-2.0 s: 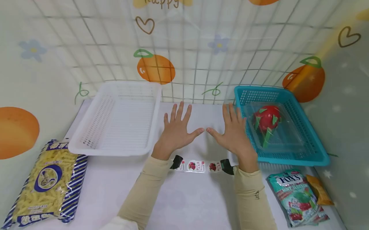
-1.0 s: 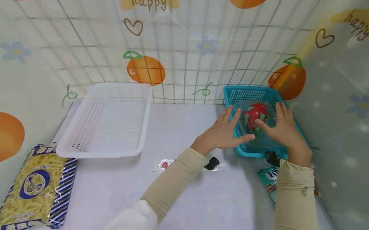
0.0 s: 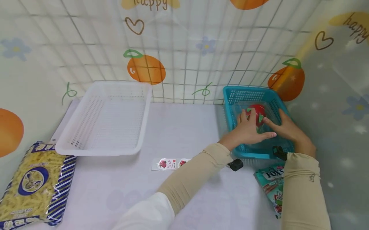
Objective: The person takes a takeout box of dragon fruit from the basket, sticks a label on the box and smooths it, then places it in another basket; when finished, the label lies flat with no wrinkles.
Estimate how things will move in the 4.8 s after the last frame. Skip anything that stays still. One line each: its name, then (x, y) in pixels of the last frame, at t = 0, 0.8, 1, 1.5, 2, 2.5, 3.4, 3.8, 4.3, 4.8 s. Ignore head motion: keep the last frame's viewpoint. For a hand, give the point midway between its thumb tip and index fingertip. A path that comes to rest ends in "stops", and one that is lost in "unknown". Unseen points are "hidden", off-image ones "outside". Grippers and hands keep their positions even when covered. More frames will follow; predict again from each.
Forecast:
clear plastic box of dragon fruit: (258, 122) (258, 122) (258, 122) (257, 122) (257, 122) (257, 122) (260, 122) (263, 117) (265, 111) (261, 108)
left hand: (261, 120) (259, 122) (259, 125) (256, 127) (254, 130) (254, 131) (257, 128) (261, 123) (262, 118) (256, 114)
right hand: (272, 113) (269, 117) (269, 119) (270, 120) (269, 121) (269, 122) (271, 120) (276, 115) (281, 109) (278, 105)

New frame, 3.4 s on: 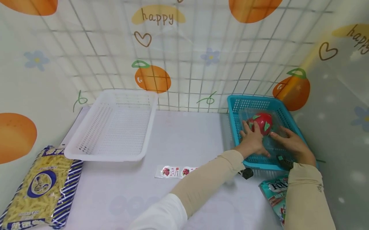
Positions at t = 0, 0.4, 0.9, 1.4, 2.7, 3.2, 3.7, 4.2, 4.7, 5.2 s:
clear plastic box of dragon fruit: (265, 130) (267, 125) (268, 119) (265, 116) (235, 115) (221, 117) (208, 120) (201, 121) (195, 122) (195, 125)
left hand: (262, 136) (265, 131) (266, 126) (260, 122) (225, 120) (212, 122) (199, 125) (191, 128) (186, 130) (186, 132)
right hand: (276, 129) (281, 123) (285, 117) (282, 113) (251, 109) (237, 111) (223, 115) (216, 116) (210, 119) (209, 122)

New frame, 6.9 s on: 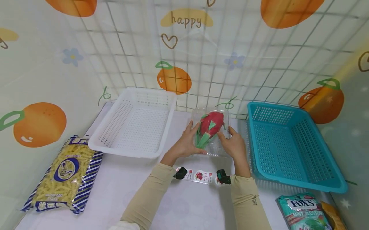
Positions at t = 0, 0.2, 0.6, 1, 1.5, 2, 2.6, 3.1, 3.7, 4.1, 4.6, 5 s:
white backing strip of labels: (209, 178) (209, 178) (209, 178) (209, 178) (209, 178) (209, 178) (209, 178) (208, 178) (209, 179) (208, 174) (203, 169) (203, 168)
dragon fruit sticker label: (202, 177) (202, 177) (202, 177) (202, 177) (202, 177) (202, 177) (202, 177) (202, 177) (205, 177) (208, 173) (203, 166) (204, 165)
right hand: (224, 130) (224, 130) (224, 131) (224, 131) (224, 131) (229, 131) (229, 151) (223, 177) (225, 185) (218, 193) (199, 195) (197, 192)

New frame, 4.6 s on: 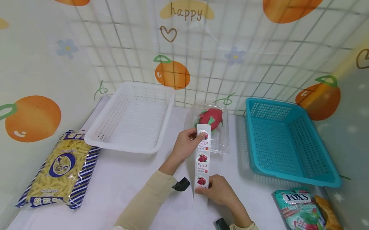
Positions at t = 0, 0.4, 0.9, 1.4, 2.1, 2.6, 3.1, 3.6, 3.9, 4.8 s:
white backing strip of labels: (202, 165) (202, 164) (200, 164) (198, 167) (190, 165) (191, 165) (199, 177) (213, 194) (220, 200) (224, 193)
dragon fruit sticker label: (202, 162) (203, 161) (201, 159) (200, 161) (195, 157) (195, 158) (198, 163) (208, 165) (208, 164) (211, 160)
left hand: (203, 134) (206, 133) (203, 131) (202, 131) (201, 131) (202, 132) (208, 139) (221, 156) (229, 167) (220, 159)
right hand: (198, 190) (195, 188) (200, 167) (201, 150) (200, 150) (201, 155) (201, 157) (209, 156) (210, 155) (212, 153)

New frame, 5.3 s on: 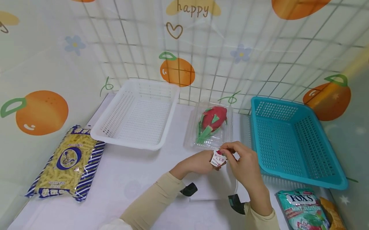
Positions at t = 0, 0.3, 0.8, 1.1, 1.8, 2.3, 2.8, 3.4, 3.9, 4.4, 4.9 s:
white backing strip of labels: (232, 189) (234, 197) stops
dragon fruit sticker label: (218, 159) (220, 158) (215, 159) (214, 149) (212, 140) (216, 122) (215, 119) stops
left hand: (221, 164) (218, 150) (217, 149) (213, 141) (211, 131) (215, 114) (213, 111) (213, 112) (212, 113) (210, 115) (209, 112)
right hand: (220, 150) (222, 150) (219, 150) (216, 155) (213, 146) (218, 130) (218, 127) (218, 128) (217, 126) (218, 125) (222, 121)

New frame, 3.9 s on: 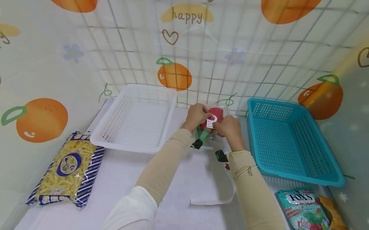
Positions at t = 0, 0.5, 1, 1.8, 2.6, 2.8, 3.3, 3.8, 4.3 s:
clear plastic box of dragon fruit: (210, 128) (210, 128) (210, 128) (211, 128) (211, 126) (211, 125) (213, 122) (211, 119) (206, 116)
dragon fruit sticker label: (212, 121) (212, 122) (213, 121) (213, 121) (212, 121) (212, 120) (214, 117) (213, 112) (207, 110)
left hand: (209, 115) (208, 117) (206, 114) (198, 129) (199, 130) (199, 129) (200, 127) (197, 123) (190, 121)
right hand: (215, 128) (216, 127) (219, 123) (229, 128) (225, 129) (225, 129) (228, 127) (227, 124) (223, 123)

